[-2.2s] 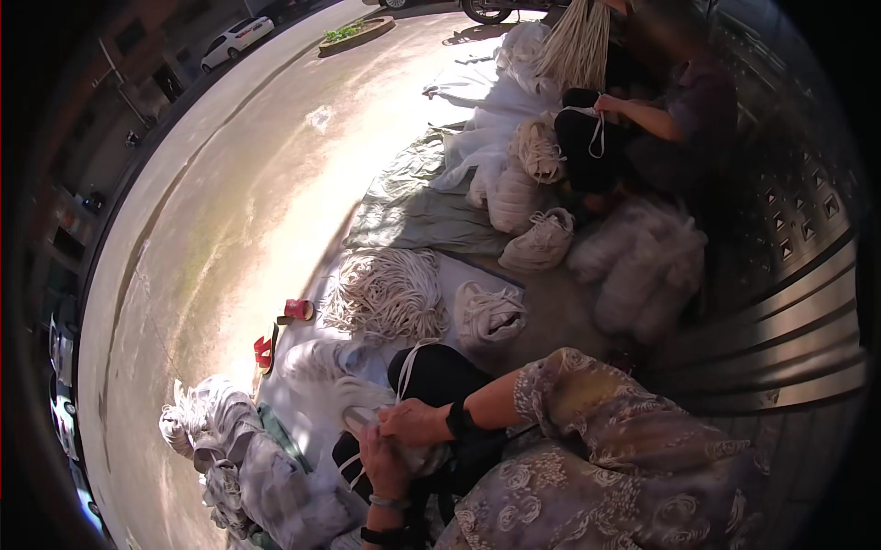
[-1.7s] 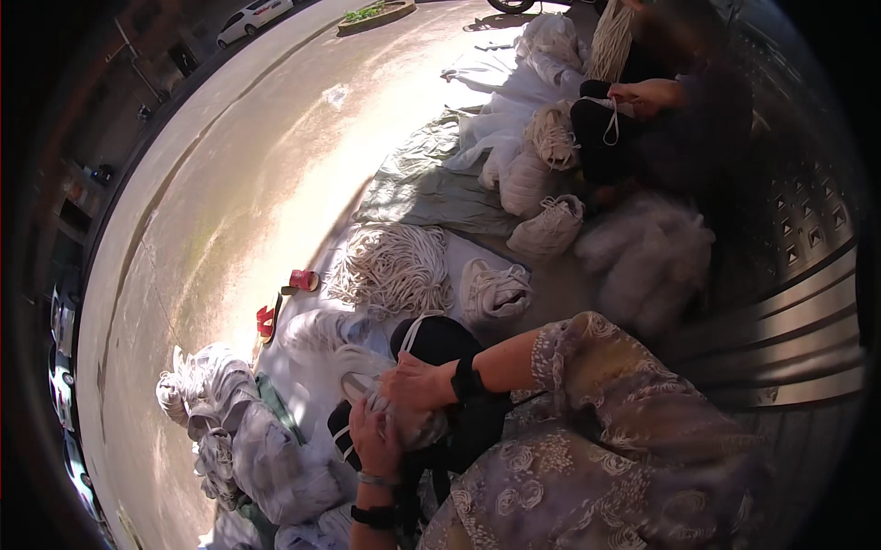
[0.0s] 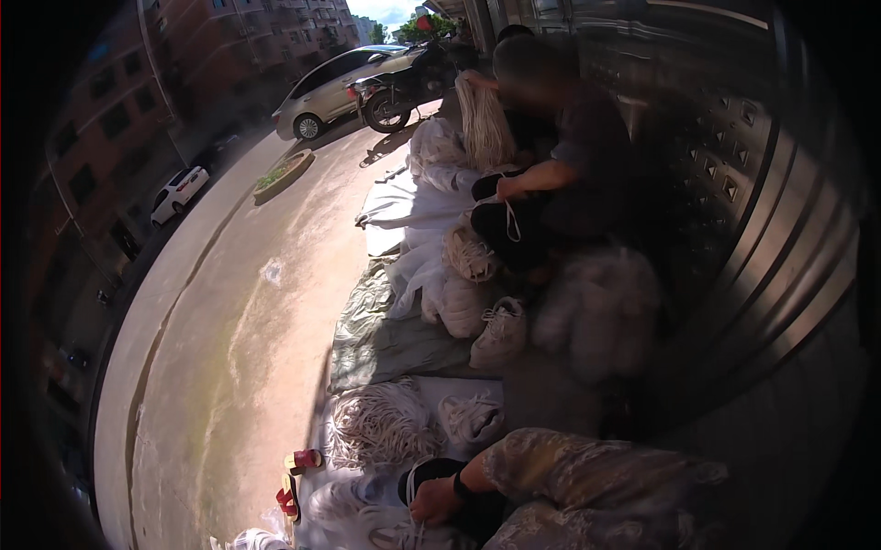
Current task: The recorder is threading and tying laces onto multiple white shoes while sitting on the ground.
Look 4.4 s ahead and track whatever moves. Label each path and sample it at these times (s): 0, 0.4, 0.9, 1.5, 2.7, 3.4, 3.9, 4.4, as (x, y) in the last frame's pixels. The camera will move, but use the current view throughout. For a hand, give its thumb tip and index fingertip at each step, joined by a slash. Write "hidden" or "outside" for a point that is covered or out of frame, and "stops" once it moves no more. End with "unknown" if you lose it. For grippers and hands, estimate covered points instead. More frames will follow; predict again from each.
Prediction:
white sneaker upper: (399, 533) (426, 541) (416, 541) (416, 536) (419, 539) (416, 538) stops
right hand: (432, 523)/(426, 515) (427, 519)/(424, 513) (429, 519)/(427, 514) (427, 514)/(425, 511) (440, 515)/(437, 507) (497, 421)/(487, 420) (456, 499)/(454, 499) (461, 510)/(452, 499)

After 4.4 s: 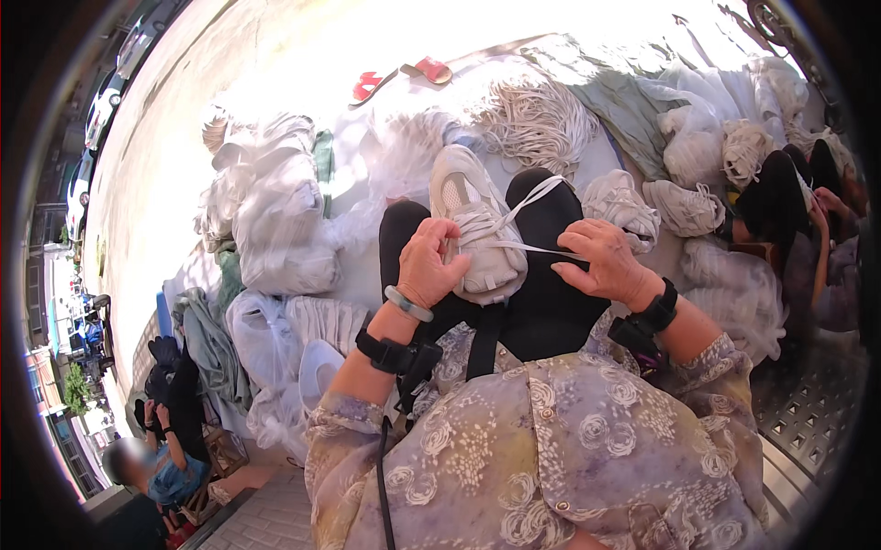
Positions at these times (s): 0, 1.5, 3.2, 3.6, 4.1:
white shoelace: (496, 231) (439, 247) (484, 226) (483, 230) (480, 233)
left hand: (467, 258)/(459, 237) (291, 354)/(288, 353) (455, 259)/(441, 261) (451, 259)/(440, 267) (451, 274)/(436, 277)
right hand: (560, 267)/(569, 249) (501, 258)/(509, 205) (494, 214)/(495, 223) (494, 218)/(499, 219) (525, 228)/(537, 184)

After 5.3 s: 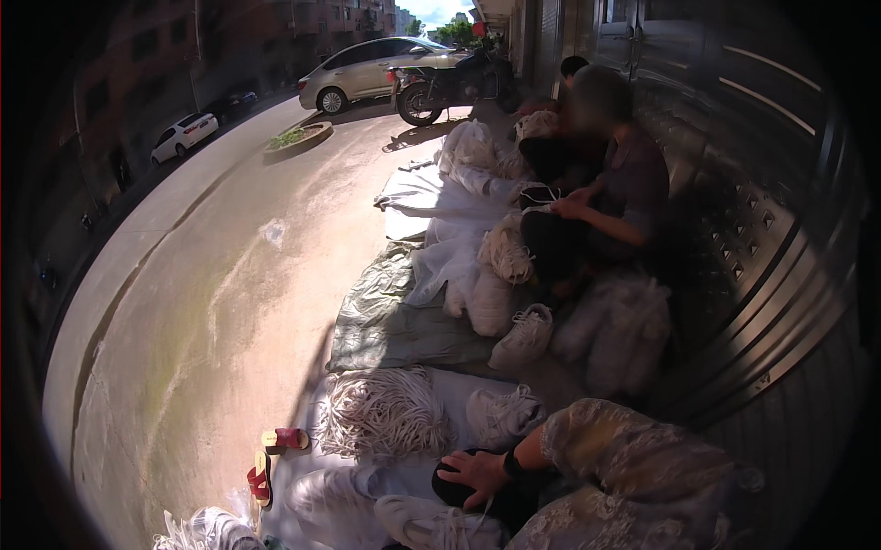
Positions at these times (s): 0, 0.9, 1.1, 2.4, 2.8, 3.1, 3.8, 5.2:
white sneaker upper: (438, 527) (430, 520) hidden (443, 527) (439, 529) (447, 538) (444, 539) (453, 549)
white shoelace: (461, 529) (458, 524) hidden (457, 531) (444, 526) (449, 533) (446, 540) (453, 549)
right hand: (470, 504)/(441, 472) (469, 503)/(437, 472) (467, 504)/(438, 472) (501, 537)/(475, 515) (489, 528)/(456, 511) (494, 532)/(453, 515) (491, 539)/(484, 524) (454, 534)/(450, 530)

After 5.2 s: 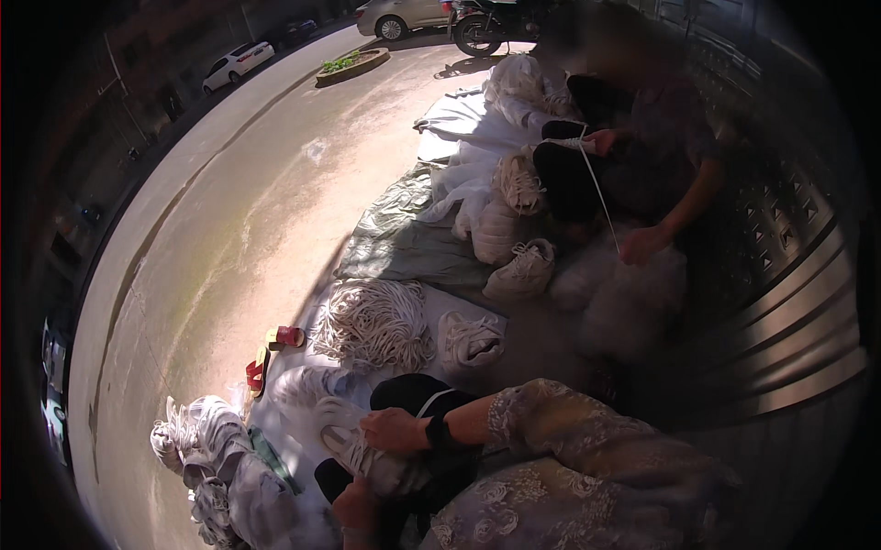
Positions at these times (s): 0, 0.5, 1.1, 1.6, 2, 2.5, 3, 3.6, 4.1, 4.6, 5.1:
white sneaker upper: (369, 447) (368, 439) (368, 440) (353, 444) (335, 459) (385, 434) (370, 432) stops
white shoelace: (369, 447) (367, 464) (370, 449) (342, 480) (341, 430) (392, 375) (389, 421) (370, 432) stops
left hand: (366, 477)/(362, 481) (349, 519)/(347, 519) (340, 507)/(334, 509) (335, 495)/(330, 486) (349, 475)/(339, 466) (365, 467)/(363, 462) (389, 466)/(376, 455) (385, 458)/(377, 450) (378, 456)/(373, 447) stops
right hand: (373, 432)/(372, 427) (383, 426)/(386, 419) (423, 416)/(420, 410) (340, 477)/(345, 480) (334, 278)/(300, 297) (439, 69)/(428, 71) (402, 355)/(401, 358) (401, 439)/(399, 438) (396, 433)/(393, 430) stops

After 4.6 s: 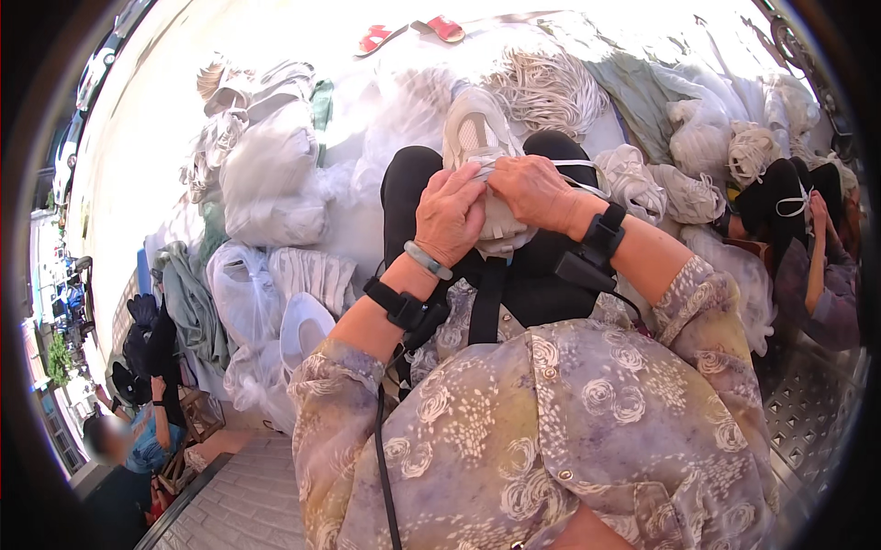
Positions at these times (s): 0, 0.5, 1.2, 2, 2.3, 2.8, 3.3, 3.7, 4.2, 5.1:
white sneaker upper: (486, 165) (486, 167) (484, 168) (500, 171) (502, 173) (503, 170) (500, 173) (498, 172) (492, 173) (506, 177)
white shoelace: (487, 165) (491, 170) (488, 171) (492, 189) (500, 186) (483, 189) (480, 192) (470, 170) (463, 186) (500, 184)
left hand: (477, 201)/(480, 187) (477, 202)/(479, 186) (479, 202)/(481, 191) (289, 228)/(285, 228) (417, 205)/(412, 187) (343, 204)/(342, 201) (293, 233)/(293, 230) (292, 221)/(294, 218) (282, 224)/(287, 245) (174, 257)/(174, 259)
right hand: (507, 195)/(501, 191) (505, 192)/(505, 189) (498, 196)/(498, 194) (580, 144)/(578, 134) (564, 146)/(561, 137) (531, 179)/(528, 162) (560, 193)/(565, 189) (534, 192)/(542, 176) (525, 218)/(532, 199) (770, 166)/(766, 153)

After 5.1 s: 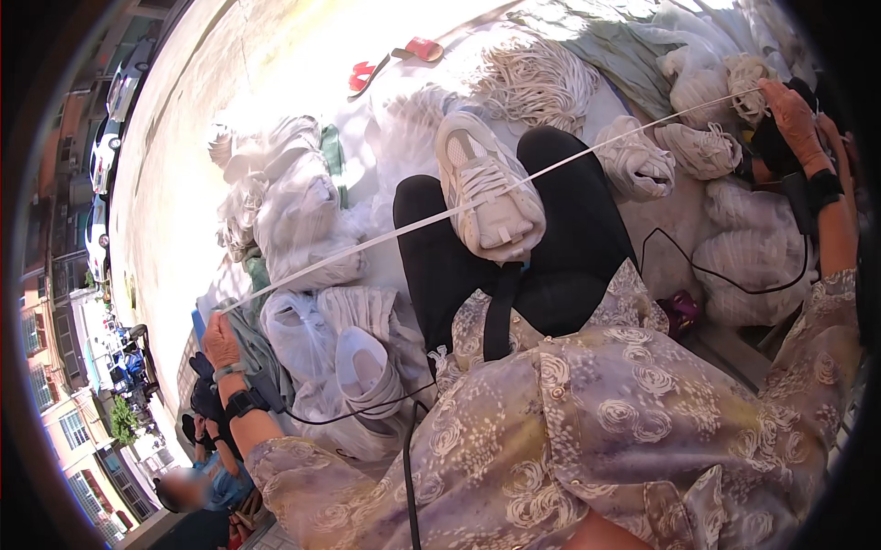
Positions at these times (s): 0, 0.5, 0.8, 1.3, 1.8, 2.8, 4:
white shoelace: (485, 197) (491, 194) (494, 183) (499, 175) (498, 175) (473, 183) (459, 200)
left hand: (226, 311)/(226, 313) (432, 258)/(436, 270) (495, 226)/(504, 215) (491, 212)/(499, 193) (492, 211)/(496, 193) (462, 201)/(461, 200) (502, 219)/(481, 197)
right hand: (770, 97)/(762, 84) (584, 186)/(585, 201) (536, 181)/(531, 190) (526, 175)/(529, 178) (522, 179)/(524, 178) (510, 210)/(498, 201) (507, 206)/(500, 195)

